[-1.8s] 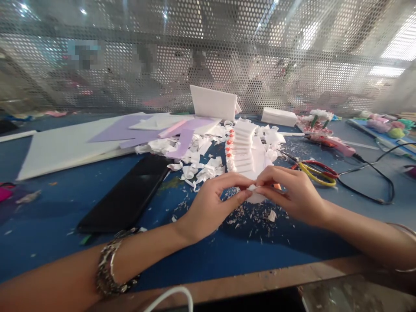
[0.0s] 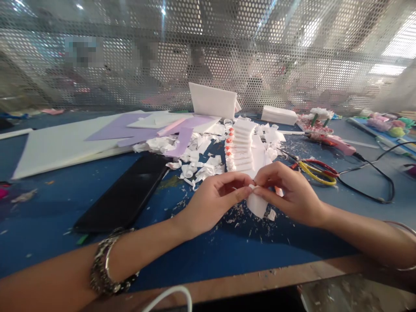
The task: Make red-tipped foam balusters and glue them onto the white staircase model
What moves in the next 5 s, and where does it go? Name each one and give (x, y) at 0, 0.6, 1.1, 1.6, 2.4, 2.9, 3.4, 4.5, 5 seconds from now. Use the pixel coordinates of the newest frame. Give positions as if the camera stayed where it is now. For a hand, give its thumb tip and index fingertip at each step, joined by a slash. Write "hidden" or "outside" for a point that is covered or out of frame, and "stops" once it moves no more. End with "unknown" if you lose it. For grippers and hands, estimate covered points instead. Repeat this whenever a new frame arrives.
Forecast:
left hand: (254, 189)/(255, 185) (253, 189)/(250, 189) (252, 187)/(249, 190) (253, 187)/(250, 191) (253, 191)/(250, 190) (254, 194)/(254, 191) (249, 190)/(255, 180) (254, 194)/(252, 192) (253, 196)/(253, 194)
right hand: (256, 192)/(256, 185) (261, 197)/(252, 192) (261, 198)/(249, 193) (267, 195)/(253, 192) (256, 194)/(257, 191) (256, 195)/(261, 192) (257, 192)/(258, 191) (258, 195)/(258, 195) (258, 195)/(260, 195)

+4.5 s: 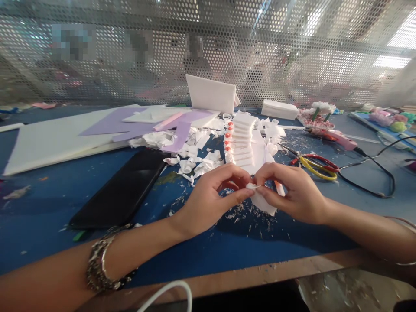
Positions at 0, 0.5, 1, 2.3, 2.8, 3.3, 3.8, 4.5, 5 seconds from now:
small rolled white foam piece: (259, 198) (259, 198) (256, 192) (257, 193) (259, 189) (259, 193) (261, 195) (254, 194) (254, 194)
left hand: (254, 190)/(252, 187) (253, 192)/(253, 189) (251, 184)/(248, 180) (255, 189)/(255, 186) (251, 187)/(254, 180) (251, 185)/(251, 178) (252, 189)/(260, 188) (253, 187)/(253, 189) (254, 187)/(254, 192)
right hand: (259, 190)/(259, 190) (258, 191)/(260, 190) (256, 197)/(250, 183) (258, 188)/(260, 186) (258, 185)/(257, 183) (256, 187)/(257, 186) (256, 189)/(261, 188) (259, 196)/(250, 189) (264, 198)/(254, 193)

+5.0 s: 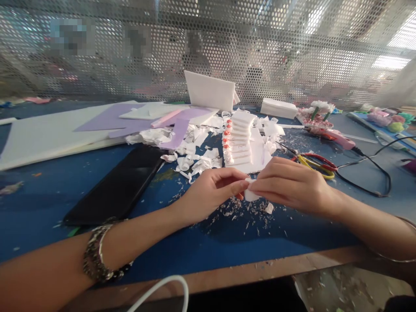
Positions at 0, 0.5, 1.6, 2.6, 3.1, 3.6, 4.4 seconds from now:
left hand: (251, 184)/(251, 190) (254, 189)/(257, 190) (244, 185)/(250, 171) (251, 190)/(258, 185) (252, 189)/(248, 188) (252, 191)/(249, 191) (254, 200)/(257, 189)
right hand: (261, 195)/(251, 191) (259, 193)/(255, 190) (255, 186)/(255, 184) (253, 191)/(259, 185) (261, 197)/(248, 191) (266, 196)/(253, 196) (253, 192)/(259, 190)

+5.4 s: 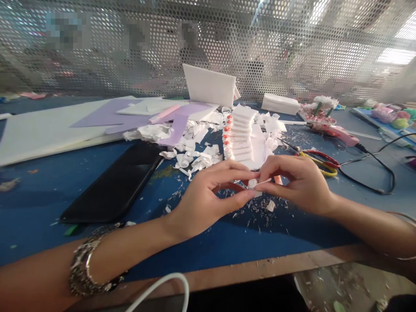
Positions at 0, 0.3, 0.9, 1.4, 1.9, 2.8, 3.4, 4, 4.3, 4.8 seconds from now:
small rolled white foam piece: (254, 185) (253, 184) (252, 183) (252, 181) (250, 183) (245, 176) (232, 164) stops
pink hot glue gun: (342, 135) (342, 135) (342, 135) (342, 135) (342, 135) (338, 133) (331, 91) (278, 127) stops
left hand: (251, 191)/(263, 180) (250, 185)/(255, 174) (251, 181)/(250, 174) (250, 184)/(249, 178) (252, 187)/(253, 176) (237, 185)/(241, 184) (230, 171)/(230, 166) (231, 173)/(228, 162) (230, 172)/(229, 164) (228, 169)/(227, 161)
right hand: (255, 188)/(263, 186) (258, 181)/(255, 182) (262, 188)/(253, 178) (257, 181)/(251, 176) (253, 184)/(255, 181) (341, 127)/(344, 132) (328, 112)/(340, 104) (286, 146)/(294, 129) (287, 145)/(293, 127) (290, 143)/(294, 128)

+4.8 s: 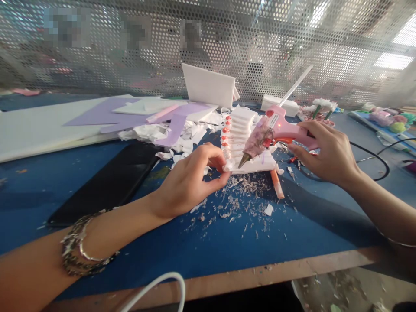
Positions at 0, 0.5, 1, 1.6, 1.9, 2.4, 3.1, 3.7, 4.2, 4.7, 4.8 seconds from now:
small rolled white foam piece: (229, 166) (226, 161) (239, 179) (247, 186) (248, 187) (248, 189) (250, 190) (248, 189) (248, 190) (253, 186) (253, 188)
pink hot glue gun: (278, 129) (300, 113) (326, 131) (330, 137) stops
left hand: (225, 172)/(225, 163) (225, 169)/(220, 156) (232, 183)/(233, 177) (242, 192)/(240, 183) (240, 193)/(240, 185) (243, 195)/(243, 187) (248, 201)/(252, 185) (247, 196)/(251, 181) (249, 196)/(254, 179) (251, 193)/(253, 167) (252, 194)/(254, 169)
right hand: (289, 146)/(293, 131) (311, 127)/(318, 122) (315, 130)/(324, 128) (265, 197)/(263, 192) (264, 195)/(263, 192) (265, 194)/(263, 193) (261, 194)/(259, 192) (258, 192)/(260, 192) (259, 191)/(260, 191) (251, 197)/(255, 184) (252, 195)/(256, 187)

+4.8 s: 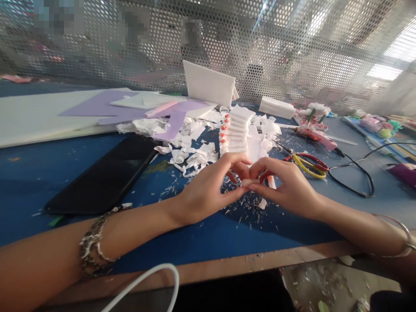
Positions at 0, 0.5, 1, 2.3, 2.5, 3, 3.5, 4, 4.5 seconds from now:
small rolled white foam piece: (249, 182) (248, 185) (244, 181) (234, 145) (234, 144) (239, 149) (243, 156) (238, 164) (233, 160)
scissors with red and yellow handles: (305, 163) (305, 163) (305, 163) (280, 157) (274, 169) (273, 180) (272, 183) (272, 182) (287, 154)
left hand: (247, 188)/(251, 164) (250, 191)/(251, 166) (250, 185)/(247, 181) (229, 151)/(229, 152) (232, 150)/(231, 151) (236, 155)/(238, 155) (242, 164)/(241, 163) (240, 162)/(239, 164) (236, 162)/(232, 162)
right hand: (247, 188)/(252, 181) (252, 182)/(250, 184) (253, 185)/(249, 183) (268, 170)/(277, 165) (260, 187)/(269, 173) (257, 200)/(275, 178) (256, 204)/(275, 186) (257, 189)/(281, 189) (273, 159)/(294, 169)

